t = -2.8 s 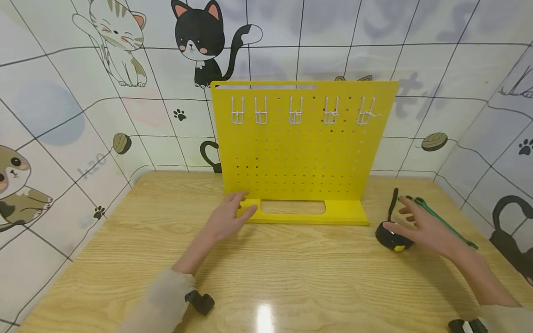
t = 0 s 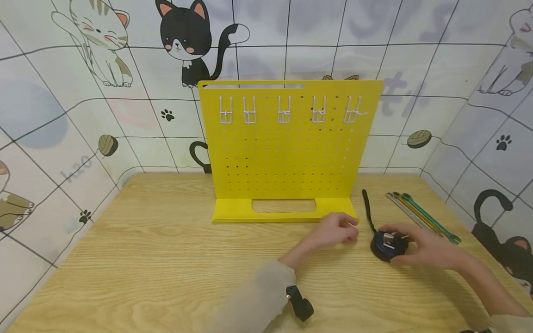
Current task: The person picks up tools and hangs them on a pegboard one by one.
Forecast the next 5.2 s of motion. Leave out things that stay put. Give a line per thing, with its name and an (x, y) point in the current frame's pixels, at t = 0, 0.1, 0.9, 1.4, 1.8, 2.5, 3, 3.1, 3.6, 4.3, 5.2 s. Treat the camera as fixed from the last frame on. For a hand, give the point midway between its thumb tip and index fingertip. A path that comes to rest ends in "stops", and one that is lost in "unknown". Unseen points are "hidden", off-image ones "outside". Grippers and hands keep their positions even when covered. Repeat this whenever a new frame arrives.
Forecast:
black tape measure with strap: (389, 246) (389, 246) (392, 253) (392, 254) (392, 253) (387, 246) (374, 234) (372, 233) (358, 220) (335, 211) (296, 200)
left hand: (362, 229) (365, 229) (380, 229) (382, 224) (381, 213) (371, 203) (356, 190) (354, 188) (338, 176) (313, 167) (278, 156)
right hand: (388, 244) (389, 245) (392, 252) (392, 252) (391, 254) (384, 246) (373, 235) (372, 233) (357, 221) (335, 213) (296, 201)

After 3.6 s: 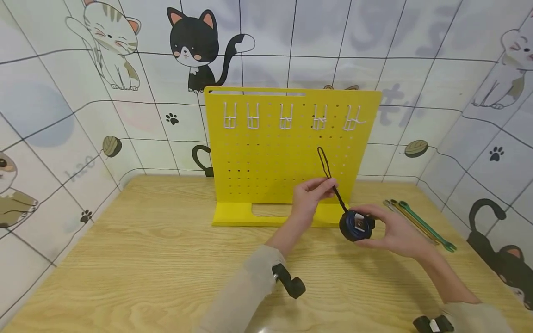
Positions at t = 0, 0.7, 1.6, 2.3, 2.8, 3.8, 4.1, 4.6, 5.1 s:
black tape measure with strap: (356, 225) (334, 215) (297, 203) (270, 195) (260, 195) (244, 190) (240, 189) (233, 191) (231, 189)
left hand: (338, 181) (314, 172) (280, 160) (253, 152) (246, 149) (240, 147) (240, 147) (236, 148) (232, 150)
right hand: (356, 226) (334, 217) (296, 205) (270, 196) (259, 195) (244, 191) (241, 190) (236, 191) (237, 187)

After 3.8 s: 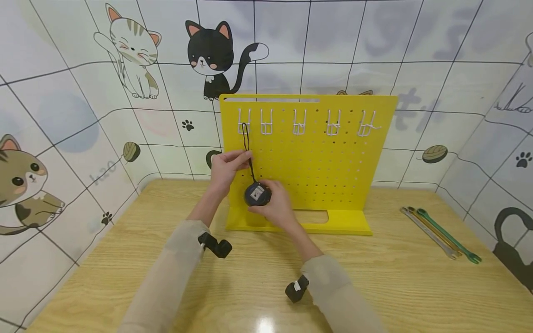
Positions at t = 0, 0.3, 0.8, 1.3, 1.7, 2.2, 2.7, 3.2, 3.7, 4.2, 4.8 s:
black tape measure with strap: (257, 194) (253, 194) (246, 195) stops
left hand: (253, 152) (253, 152) (249, 153) (246, 155) (243, 157) (242, 160) (249, 171) (258, 180) (270, 187) (281, 193) (297, 200)
right hand: (257, 195) (254, 195) (249, 196) (250, 191) (252, 191) (259, 189) (273, 189) (289, 190) (318, 194) (353, 200) (401, 212)

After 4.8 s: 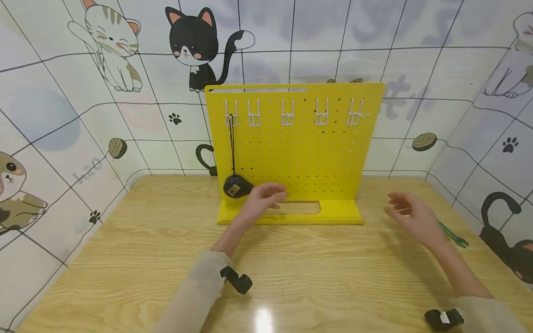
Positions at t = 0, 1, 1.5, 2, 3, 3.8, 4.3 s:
silver wrench: (417, 221) (417, 221) (417, 221) (417, 220) (406, 231) (401, 229) (401, 220)
left hand: (288, 193) (311, 199) (326, 205) (344, 208) (383, 228) (401, 228) (404, 218)
right hand: (391, 202) (441, 229) (439, 239) (443, 243) (422, 252) (416, 256) (410, 250)

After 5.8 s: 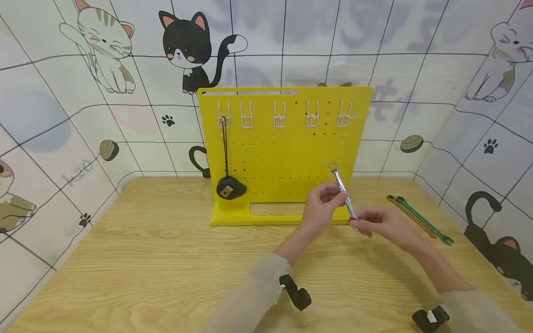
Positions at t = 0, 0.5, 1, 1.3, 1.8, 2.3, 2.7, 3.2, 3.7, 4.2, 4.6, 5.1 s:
silver wrench: (345, 196) (327, 191) (304, 187) (291, 183) (271, 170) (258, 157) (250, 150) (246, 148) stops
left hand: (351, 193) (333, 189) (309, 183) (296, 178) (276, 168) (264, 157) (255, 151) (252, 147) stops
right hand: (358, 225) (339, 221) (318, 214) (304, 210) (283, 199) (267, 187) (257, 181) (252, 177) (252, 175) (250, 172) (252, 170) (255, 170)

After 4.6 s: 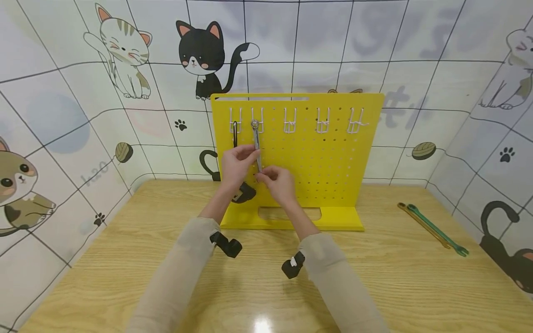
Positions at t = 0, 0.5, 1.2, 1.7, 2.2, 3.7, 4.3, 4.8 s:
left hand: (262, 150) (261, 153) (254, 157) (257, 169) (264, 183) (293, 205) (306, 206) (317, 207)
right hand: (261, 174) (264, 174) (266, 177) (275, 180) (288, 185) (355, 204) (397, 210) (429, 225)

